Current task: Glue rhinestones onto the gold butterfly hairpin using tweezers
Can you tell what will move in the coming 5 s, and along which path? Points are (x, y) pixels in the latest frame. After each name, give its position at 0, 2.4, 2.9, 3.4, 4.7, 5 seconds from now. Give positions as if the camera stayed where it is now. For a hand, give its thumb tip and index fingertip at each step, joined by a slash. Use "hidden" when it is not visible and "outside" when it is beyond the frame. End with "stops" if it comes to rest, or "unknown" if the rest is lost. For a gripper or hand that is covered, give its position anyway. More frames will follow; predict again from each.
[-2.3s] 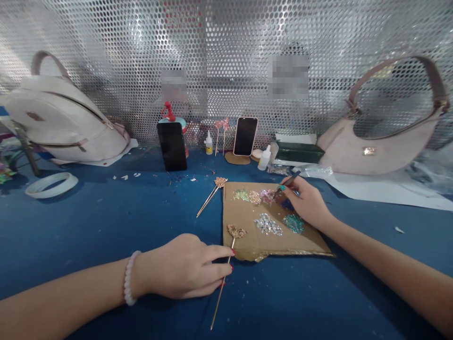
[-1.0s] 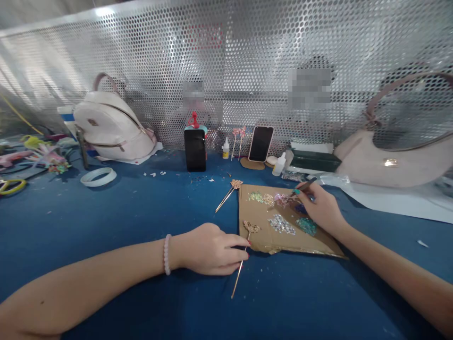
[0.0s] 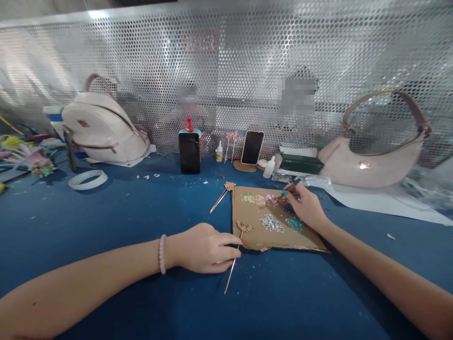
gold butterfly hairpin: (238, 247) (235, 257) stops
metal tweezers: (289, 189) hidden hidden hidden (259, 216) (259, 215)
left hand: (234, 263)/(238, 256) (234, 272)/(235, 263) (233, 271)/(234, 263) (232, 272)/(234, 263) (232, 277)/(233, 268) (232, 277)/(233, 268)

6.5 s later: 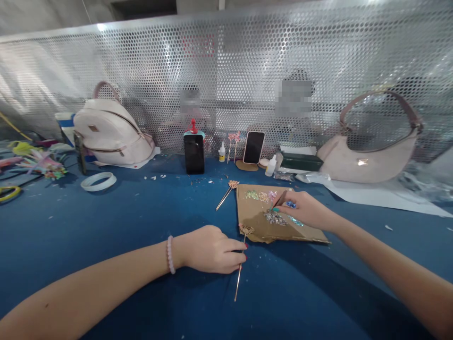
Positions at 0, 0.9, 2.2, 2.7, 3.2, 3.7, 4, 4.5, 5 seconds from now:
gold butterfly hairpin: (243, 250) (243, 250) (244, 251) (255, 286) stops
metal tweezers: (278, 202) (270, 209) (281, 195) (284, 193) (282, 197) (276, 204) stops
crumpled white tissue: hidden hidden hidden hidden (226, 238) (236, 218) (239, 211) (248, 217) (249, 220)
left hand: (242, 265)/(242, 259) (241, 265)/(242, 258) (241, 268)/(243, 259) (251, 319)/(254, 302) (242, 236)/(246, 237) (248, 222)/(252, 210) (234, 215)/(243, 206) (246, 218)/(254, 211) (246, 223)/(252, 209)
right hand: (276, 205)/(273, 210) (264, 214)/(265, 216) (278, 198)/(273, 201) (279, 196)/(276, 199) (277, 200)/(273, 203) (272, 206)/(267, 209) (272, 208)/(267, 212) (270, 208)/(265, 212) (273, 205)/(269, 209)

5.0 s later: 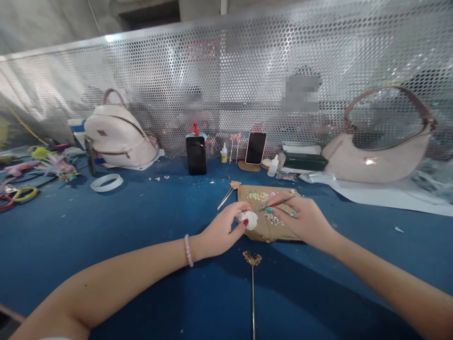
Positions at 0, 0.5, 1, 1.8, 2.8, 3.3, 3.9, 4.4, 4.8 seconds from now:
metal tweezers: (275, 203) (279, 198) (280, 197) (276, 203) (279, 199) (282, 198) (285, 192) (281, 194) (275, 200)
crumpled white tissue: (248, 220) (246, 216) (241, 211) (248, 220) (251, 227) (250, 225) (248, 222) (247, 220) (241, 214)
left hand: (245, 223)/(252, 209) (241, 220)/(250, 207) (238, 214)/(245, 204) (245, 223)/(249, 211) (243, 230)/(263, 218) (243, 226)/(260, 214) (242, 223)/(258, 212) (240, 221)/(255, 212) (235, 215)/(248, 211)
right hand: (272, 205)/(268, 209) (273, 201)/(269, 204) (274, 200)/(271, 203) (270, 205)/(268, 208) (272, 202)/(269, 202) (275, 200)/(272, 200) (275, 195)/(278, 195) (275, 197)/(274, 199) (272, 203)/(270, 207)

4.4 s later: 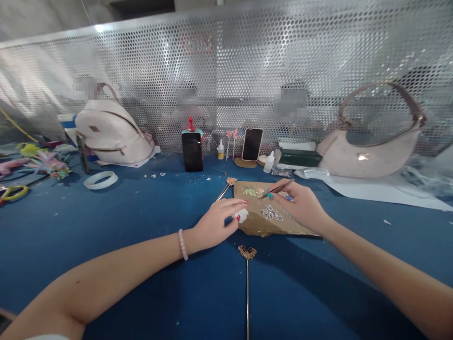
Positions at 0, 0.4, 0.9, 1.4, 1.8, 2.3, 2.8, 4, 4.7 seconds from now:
metal tweezers: (275, 189) (270, 195) (265, 200) stops
left hand: (235, 217)/(250, 207) (230, 211)/(243, 206) (231, 214)/(244, 213) (231, 216)/(246, 216) (232, 216)/(245, 214) (232, 216)/(245, 215) (233, 217)/(246, 215) (232, 213)/(244, 213) (229, 211)/(243, 207)
right hand: (269, 192)/(268, 194) (266, 199)/(264, 202) (260, 204)/(259, 206) (259, 205)/(258, 207) (259, 205)/(258, 208) (259, 205)/(258, 207) (258, 205)/(257, 207) (259, 205)/(259, 209) (259, 203)/(258, 204)

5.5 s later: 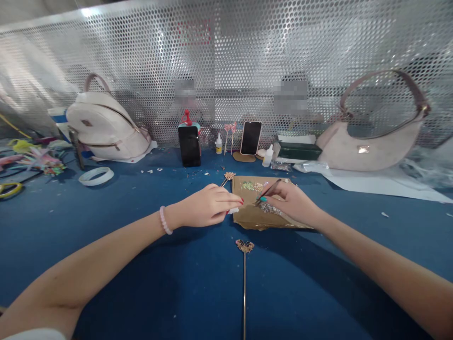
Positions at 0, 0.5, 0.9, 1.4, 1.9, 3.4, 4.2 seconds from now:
left hand: (229, 210)/(244, 210) (231, 214)/(245, 212) (231, 215)/(245, 213) (231, 214)/(245, 212) (230, 210)/(243, 206) (222, 216)/(229, 213) (221, 216)/(233, 213)

